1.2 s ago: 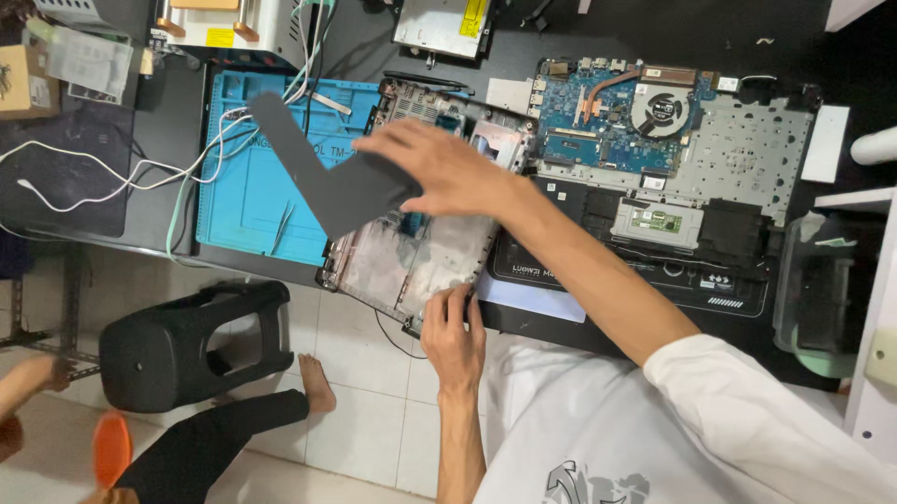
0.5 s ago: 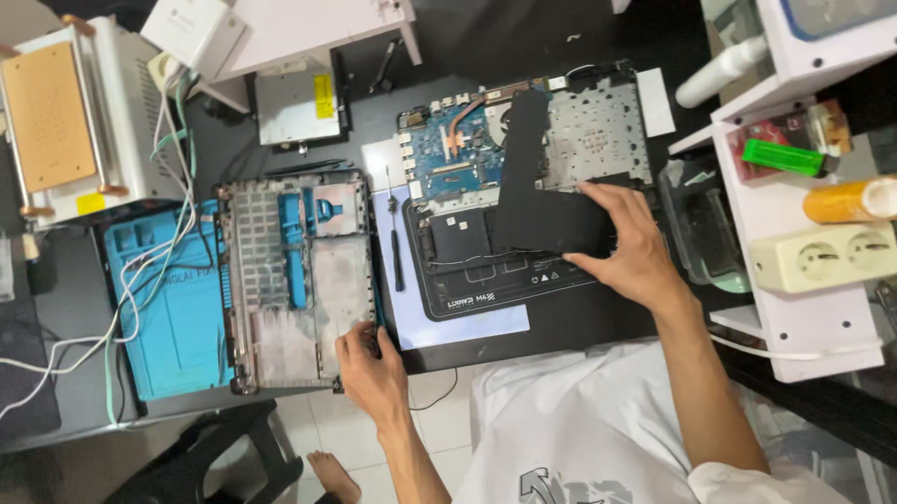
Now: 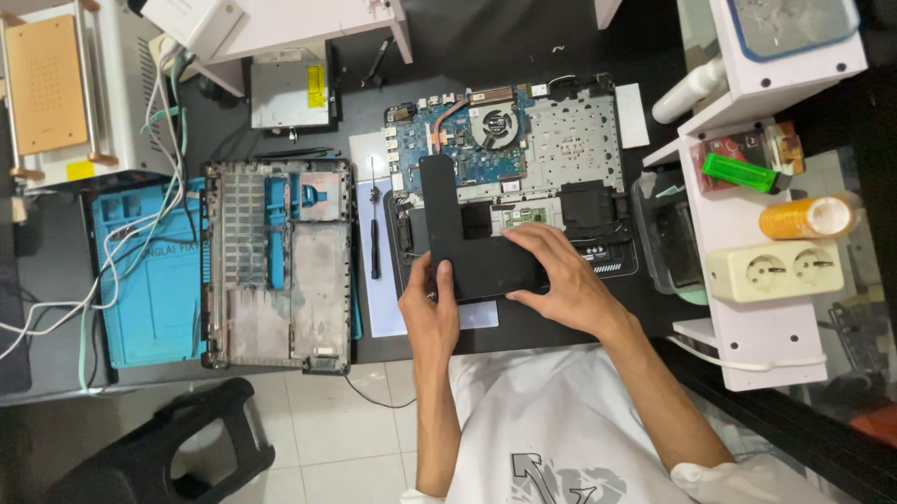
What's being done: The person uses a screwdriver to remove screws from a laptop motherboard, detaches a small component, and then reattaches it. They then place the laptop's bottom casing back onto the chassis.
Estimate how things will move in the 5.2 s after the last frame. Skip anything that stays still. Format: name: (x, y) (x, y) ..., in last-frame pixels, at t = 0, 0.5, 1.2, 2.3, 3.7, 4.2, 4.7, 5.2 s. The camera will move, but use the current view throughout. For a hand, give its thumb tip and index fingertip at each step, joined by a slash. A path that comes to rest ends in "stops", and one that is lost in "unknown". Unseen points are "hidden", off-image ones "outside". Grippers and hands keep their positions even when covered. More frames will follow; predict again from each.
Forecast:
black L-shaped plastic cover panel: (469, 259) (335, 325) (243, 442) (295, 320) (306, 307) stops
black laptop bottom casing: (278, 266) (278, 266) (255, 272) (300, 123) (514, 158) (500, 151) stops
left hand: (441, 263)/(436, 254) (313, 353)/(315, 342) (229, 478)/(238, 456) (301, 333)/(292, 323) (400, 193)/(383, 177) (403, 193)/(380, 171) (406, 193)/(381, 165) (404, 188)/(385, 163)
right hand: (514, 296)/(508, 231) (422, 284)/(412, 252) (322, 345)/(306, 348) (489, 63)/(511, 18) (622, 185)/(643, 153) (603, 184)/(633, 144) (603, 185)/(624, 149) (613, 182)/(627, 149)

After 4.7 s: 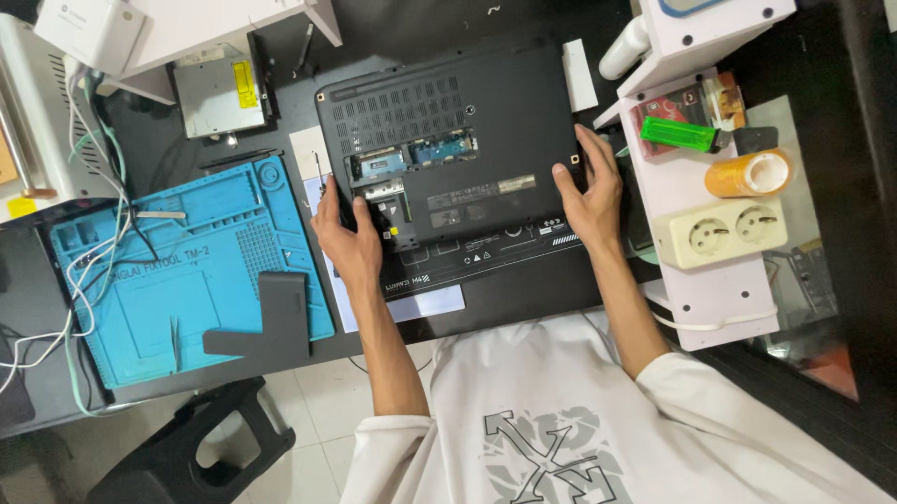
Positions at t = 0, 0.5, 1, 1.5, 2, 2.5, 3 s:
left hand: (359, 200)/(328, 175) (356, 195)/(331, 171) (353, 196)/(327, 173) (320, 179)/(314, 163) (357, 206)/(338, 186) (360, 205)/(337, 188) (354, 186)/(333, 183)
right hand: (559, 165)/(576, 125) (569, 160)/(581, 123) (563, 163)/(576, 122) (582, 154)/(580, 112) (565, 175)/(583, 132) (560, 162)/(587, 125) (569, 152)/(590, 120)

